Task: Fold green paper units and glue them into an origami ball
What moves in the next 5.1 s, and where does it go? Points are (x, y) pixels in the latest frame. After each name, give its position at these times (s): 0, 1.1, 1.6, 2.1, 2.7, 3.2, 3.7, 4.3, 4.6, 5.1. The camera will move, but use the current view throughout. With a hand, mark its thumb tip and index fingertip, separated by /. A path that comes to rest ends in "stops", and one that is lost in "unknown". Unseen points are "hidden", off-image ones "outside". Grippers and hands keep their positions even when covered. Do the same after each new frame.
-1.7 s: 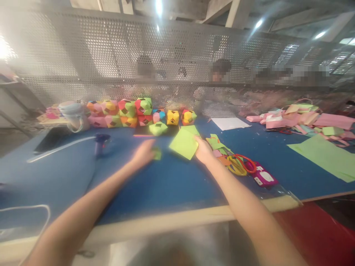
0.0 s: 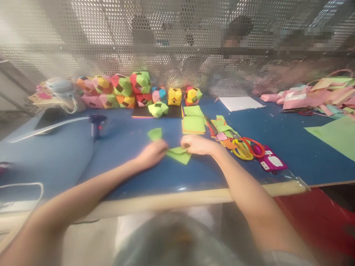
left hand: (164, 151)/(167, 152) (159, 149)/(163, 151) (158, 149)/(162, 151) (159, 149)/(162, 151) (176, 164)/(176, 163) (182, 175)/(178, 171) (180, 163)/(180, 164) (177, 161)/(173, 161) (177, 162)/(168, 159) (176, 161)/(167, 157)
right hand: (191, 150)/(185, 151) (189, 151)/(183, 154) (187, 154)/(187, 159) (187, 156)/(188, 161) (189, 155)/(187, 161) (186, 154)/(181, 161) (187, 144)/(181, 149) (187, 150)/(187, 154) (190, 150)/(190, 153) (182, 149)/(178, 152)

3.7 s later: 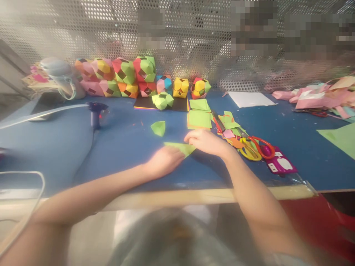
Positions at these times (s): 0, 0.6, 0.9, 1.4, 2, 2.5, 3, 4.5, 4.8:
green square paper sheet: (183, 149) (182, 151) (181, 151) (180, 152) (185, 151) (176, 131) (176, 137) (177, 156) (178, 151)
left hand: (183, 159)/(183, 160) (180, 157)/(176, 157) (180, 158)/(171, 154) (178, 157)/(170, 152) (173, 148)/(175, 147) (163, 140)/(163, 142) (167, 137)/(166, 136) (162, 144)/(167, 146) (163, 144)/(166, 146)
right hand: (192, 140)/(185, 145) (191, 146)/(190, 150) (194, 146)/(194, 150) (185, 145)/(182, 147) (191, 142)/(188, 143) (197, 119)/(196, 128) (185, 144)/(182, 145) (192, 150)/(188, 153) (188, 142)/(184, 145)

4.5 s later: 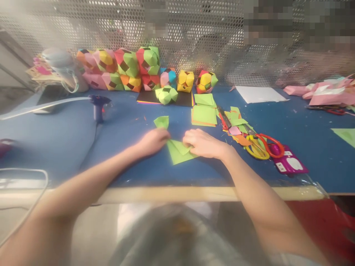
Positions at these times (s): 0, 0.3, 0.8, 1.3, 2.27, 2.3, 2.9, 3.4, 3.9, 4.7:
green square paper sheet: (180, 151) (181, 147) (182, 141) stops
left hand: (165, 139)/(170, 141) (166, 140)/(169, 141) (165, 138)/(166, 140) (164, 137)/(166, 139) (164, 137)/(167, 138) (166, 138)/(169, 138) (172, 143)/(173, 145) (172, 144)/(172, 146) (171, 145)/(175, 146) (172, 147)/(175, 147)
right hand: (196, 147)/(191, 149) (191, 137)/(187, 140) (188, 137)/(189, 135) (191, 138)/(187, 139) (188, 142)/(189, 145) (188, 142)/(189, 145) (190, 144)/(189, 148) (191, 146)/(190, 150) stops

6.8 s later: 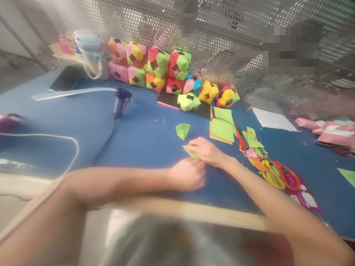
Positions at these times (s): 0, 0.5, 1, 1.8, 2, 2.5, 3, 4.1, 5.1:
green square paper sheet: (190, 151) (198, 153) (193, 151) (195, 152) (200, 153) (199, 155) (200, 155) (205, 156) (205, 139)
left hand: (204, 179)/(197, 177) (204, 178)/(197, 175) (203, 175)/(196, 175) (198, 168)/(200, 153) (197, 167)/(200, 154) (198, 167)/(200, 153) (198, 165)/(200, 152) (194, 153)/(198, 154) (198, 134)/(199, 135)
right hand: (195, 149)/(184, 148) (211, 150)/(199, 148) (204, 159)/(194, 149) (200, 162)/(193, 150) (200, 163)/(193, 151) (202, 162)/(196, 149) (202, 161)/(197, 148) (213, 150)/(206, 148) (213, 134)/(212, 129)

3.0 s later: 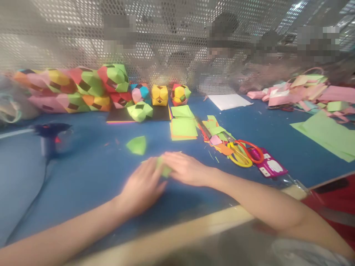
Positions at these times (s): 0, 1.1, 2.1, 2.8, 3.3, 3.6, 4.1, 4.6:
green square paper sheet: (164, 167) (167, 168) (164, 148) (163, 147) (166, 153) (165, 155) (163, 154) (166, 157)
left hand: (163, 180)/(163, 164) (154, 170)/(159, 168) (154, 147)/(157, 146) (156, 144)/(158, 143) (153, 154)/(155, 148) (154, 154)/(158, 144) (156, 150)/(159, 155) (158, 156)/(158, 159)
right hand: (168, 174)/(161, 160) (174, 157)/(167, 157) (170, 140)/(169, 134) (170, 138)/(173, 130) (171, 150)/(169, 131) (171, 151)/(163, 131) (170, 148)/(158, 133) (177, 150)/(164, 149)

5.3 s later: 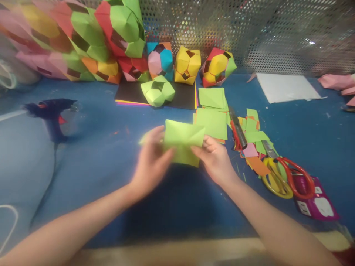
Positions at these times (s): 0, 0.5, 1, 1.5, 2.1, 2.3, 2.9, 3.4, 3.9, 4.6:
green square paper sheet: (184, 143) (186, 150) (182, 156) (182, 163) (183, 164) (179, 163) (182, 164) (181, 164) (183, 167) (185, 161)
left hand: (172, 149)/(165, 128) (177, 158)/(175, 137) (174, 152)/(175, 143) (177, 151)/(180, 150) (179, 156)/(180, 162) (177, 156)/(180, 158) (177, 158)/(179, 158) (177, 153)/(182, 156) (186, 156)/(184, 157) (183, 154)/(184, 149)
right hand: (191, 146)/(191, 139) (190, 149)/(192, 143) (190, 150)/(190, 145) (190, 152)/(189, 150) (187, 158)/(187, 161) (186, 161)/(185, 160) (187, 158)/(186, 159) (192, 156)/(182, 158) (193, 159)/(182, 158) (190, 153)/(185, 154)

